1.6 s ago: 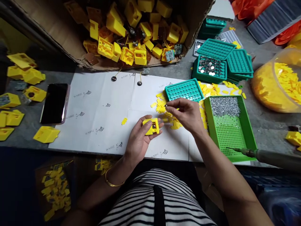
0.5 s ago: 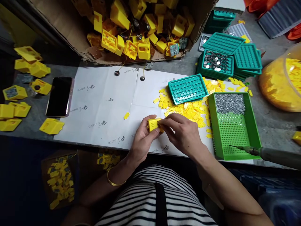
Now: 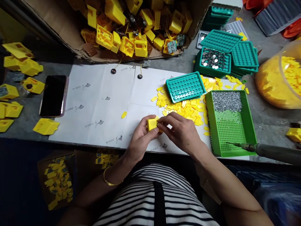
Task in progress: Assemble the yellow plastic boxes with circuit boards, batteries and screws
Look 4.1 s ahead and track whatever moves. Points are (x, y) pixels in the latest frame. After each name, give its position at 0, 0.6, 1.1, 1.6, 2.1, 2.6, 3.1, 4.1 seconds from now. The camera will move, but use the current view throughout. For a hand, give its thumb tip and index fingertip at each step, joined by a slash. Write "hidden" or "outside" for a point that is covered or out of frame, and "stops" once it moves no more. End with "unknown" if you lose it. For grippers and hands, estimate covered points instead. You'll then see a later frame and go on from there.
yellow plastic box: (153, 124) (154, 126) (154, 126) (154, 124) (154, 122) (156, 135) (160, 137) (160, 137)
left hand: (159, 126)/(156, 116) (160, 129)/(157, 118) (159, 129)/(157, 119) (154, 123)/(155, 115) (153, 128)/(162, 120) (155, 131)/(158, 124) (162, 138)/(162, 127) (160, 136)/(162, 127)
right hand: (159, 123)/(159, 122) (161, 125)/(160, 124) (160, 126)/(158, 125) (170, 125)/(171, 125) (175, 130)/(173, 129) (171, 129)/(172, 128) (165, 139)/(163, 137) (167, 137)/(163, 137)

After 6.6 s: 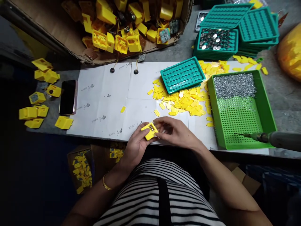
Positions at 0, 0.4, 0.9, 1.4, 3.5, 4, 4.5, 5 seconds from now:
yellow plastic box: (150, 131) (145, 129) (163, 134) (174, 136) (188, 145) (196, 146) stops
yellow battery cover: (157, 113) (158, 114) (179, 131) (183, 133) (191, 141) (199, 143) (198, 140) (199, 140)
grey electric screwdriver: (285, 141) (285, 141) (285, 141) (285, 141) hidden outside outside outside
left hand: (149, 129)/(150, 123) (145, 127)/(143, 123) (159, 127)/(165, 125) (168, 129)/(173, 125) (191, 139)/(192, 138) (200, 140)/(200, 140) (198, 139)/(199, 138) (198, 139)/(199, 138)
right hand: (157, 128)/(154, 120) (158, 114)/(159, 115) (178, 126)/(180, 131) (187, 136)/(185, 127) unknown

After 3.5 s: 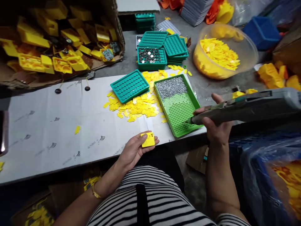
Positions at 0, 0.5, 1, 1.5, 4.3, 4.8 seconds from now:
yellow plastic box: (148, 139) (155, 139) (154, 137) (155, 137) (144, 143) hidden
yellow battery cover: (149, 135) (156, 134) (155, 133) (156, 132) (145, 139) hidden
grey electric screwdriver: hidden (237, 86) (231, 84) (228, 83) (242, 128) (248, 99)
left hand: (148, 134)/(151, 132) (156, 132)/(158, 132) (154, 131)/(157, 131) (154, 131)/(158, 130) (146, 138)/(148, 137) unknown

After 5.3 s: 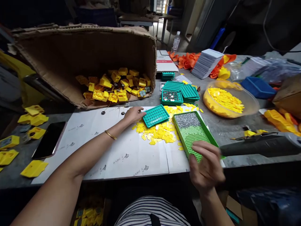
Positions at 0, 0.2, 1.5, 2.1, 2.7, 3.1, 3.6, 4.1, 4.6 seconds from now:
teal battery tray: (156, 116) (156, 117) hidden (190, 88) stops
yellow plastic box: hidden hidden hidden hidden hidden (104, 122) (104, 122) (104, 122) (106, 130)
yellow plastic box: hidden hidden hidden (135, 89) (126, 119) (118, 145) (121, 145) (120, 145) (111, 155)
small circuit board with wired buzzer: hidden hidden hidden hidden hidden (116, 122) (116, 124) (116, 127) (117, 130)
left hand: (146, 112)/(145, 110) (146, 112)/(147, 113) (149, 115)/(151, 110) (121, 114)/(124, 113) (115, 133)/(122, 132) (115, 145)/(123, 142) (105, 152)/(105, 148) (122, 151)/(122, 147) (112, 164)/(115, 158)
right hand: (192, 157)/(197, 149) (169, 137)/(166, 134) unknown

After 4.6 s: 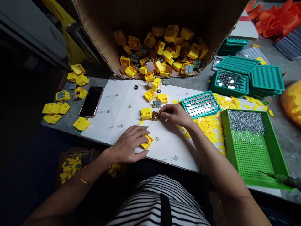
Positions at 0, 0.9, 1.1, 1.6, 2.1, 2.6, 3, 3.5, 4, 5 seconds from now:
yellow plastic box: (146, 114) (135, 106) (132, 109) (129, 110) (127, 110) (129, 110) (128, 105) (131, 103) (140, 127) (174, 158)
yellow plastic box: (150, 95) (150, 95) (150, 95) (150, 95) (150, 95) (149, 101) (150, 102) (144, 103) stops
small circuit board with wired buzzer: (155, 116) (141, 110) (139, 112) (137, 113) (138, 111) (139, 112) (138, 107) (144, 106) (155, 129) (180, 145)
left hand: (145, 148)/(149, 143) (140, 104)/(141, 101) (137, 107)/(139, 105) (135, 105)/(139, 105) (134, 105)/(137, 105) (136, 104)/(140, 103) (133, 97)/(136, 97) (131, 95)/(138, 95) (139, 111)/(150, 112) (164, 141)/(176, 149)
right hand: (160, 113)/(159, 112) (157, 117)/(156, 113) (153, 117)/(149, 109) (152, 117)/(150, 113) (154, 113)/(153, 110) (157, 112)/(153, 109) (154, 110)/(151, 109) (154, 110)/(156, 111) (148, 137)/(144, 125) (186, 151)/(184, 147)

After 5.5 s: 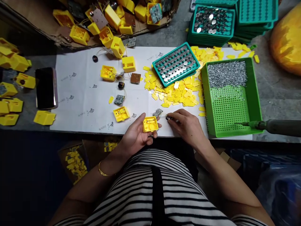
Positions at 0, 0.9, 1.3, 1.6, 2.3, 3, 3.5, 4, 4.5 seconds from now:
yellow plastic box: (150, 124) (153, 125) (153, 126) (151, 127) (153, 139) (152, 130) (150, 125) (151, 128) (152, 131)
small circuit board with wired buzzer: (158, 113) (160, 110) (153, 109) (151, 111) (164, 120) (161, 118) (150, 136) (153, 137) (159, 131)
left hand: (144, 112)/(160, 117) (153, 114)/(159, 118) (158, 132)/(158, 118) (159, 132)/(157, 120) (160, 140)/(160, 136) (158, 129)/(157, 124) (147, 125)/(153, 115) (150, 130)/(153, 117) (153, 136)/(154, 121)
right hand: (170, 119)/(166, 115) (158, 130)/(154, 128) (160, 132)/(152, 131) (169, 132)/(156, 123) (164, 120)/(163, 119) (161, 122)/(166, 116) (158, 137)/(151, 135) (162, 138)/(152, 134) (161, 135)/(160, 127)

